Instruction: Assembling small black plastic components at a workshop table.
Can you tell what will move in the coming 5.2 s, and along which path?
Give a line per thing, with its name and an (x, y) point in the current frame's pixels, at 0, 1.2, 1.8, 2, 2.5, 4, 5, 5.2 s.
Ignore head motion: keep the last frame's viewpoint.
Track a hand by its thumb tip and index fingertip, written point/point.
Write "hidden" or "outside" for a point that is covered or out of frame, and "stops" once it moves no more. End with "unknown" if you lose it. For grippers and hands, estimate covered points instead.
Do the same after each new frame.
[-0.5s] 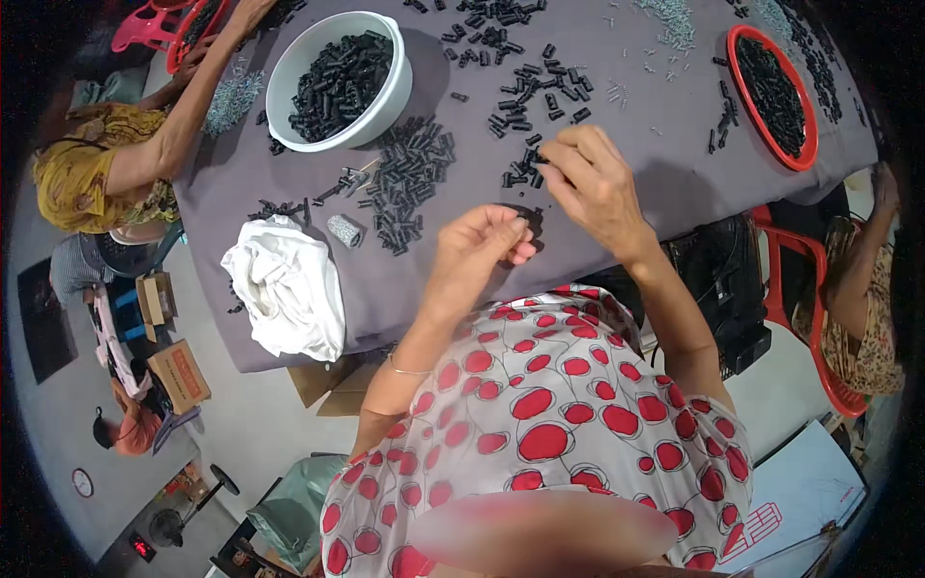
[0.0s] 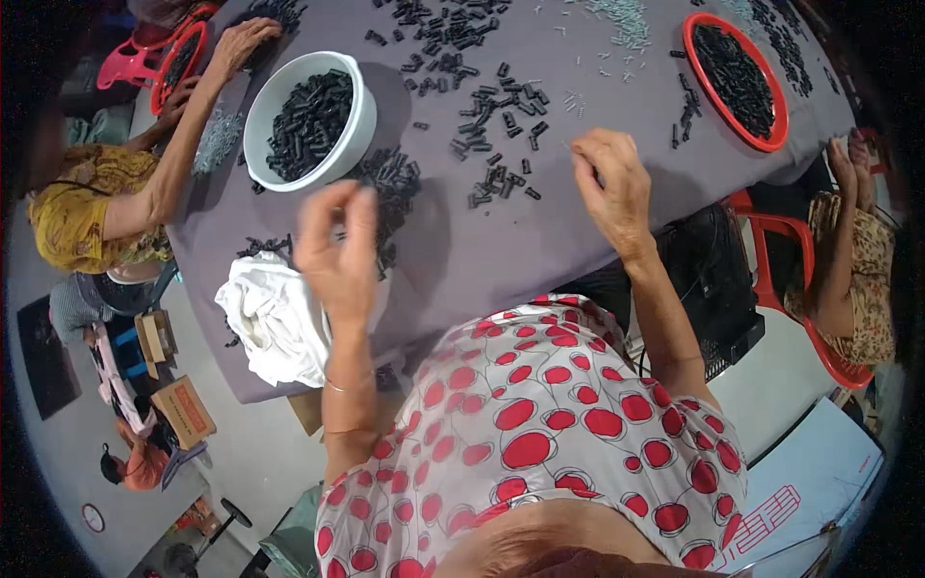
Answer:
small black plastic tube: hidden (483, 191) (467, 210) (471, 218) (489, 234) stops
small black plastic piece: (526, 166) (526, 166) (526, 166) (526, 166) (526, 166) (524, 167) (503, 219) (493, 225)
tiny metal spring: hidden hidden (565, 149) (548, 176) (495, 234) hidden hidden hidden
left hand: (363, 197)/(353, 188) (495, 195)/(490, 180) (468, 218)/(468, 203) (458, 224)/(461, 212) (470, 237)/(472, 229) (471, 235)/(480, 228) stops
right hand: (576, 161)/(575, 150) (569, 158)/(568, 149) (573, 155)/(573, 145) (549, 187)/(552, 177) (510, 232)/(504, 225) (545, 173)/(531, 163) (520, 212)/(512, 198) (511, 224)/(508, 206)

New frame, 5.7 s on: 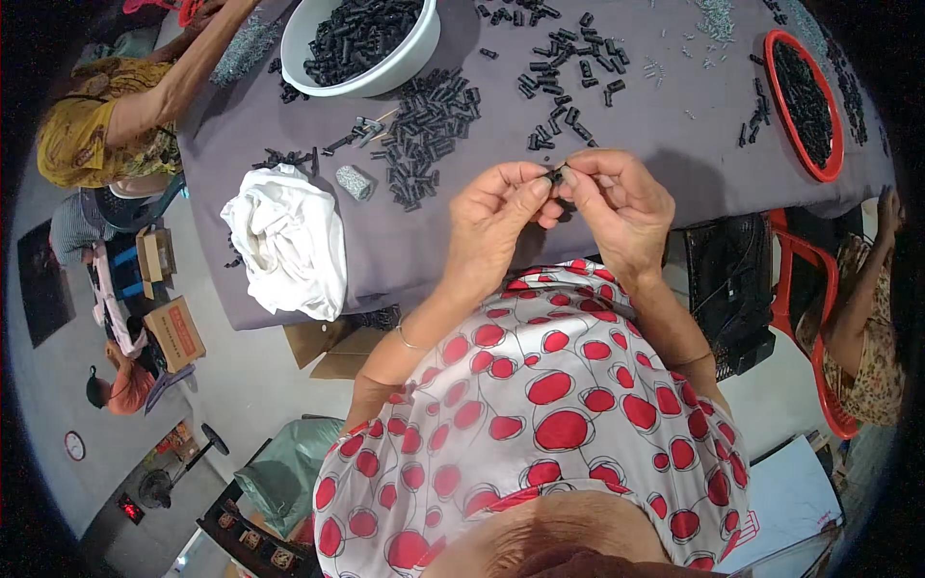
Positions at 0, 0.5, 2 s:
right hand: (566, 178)/(574, 165) (562, 179)/(569, 169) (550, 194)/(562, 165)

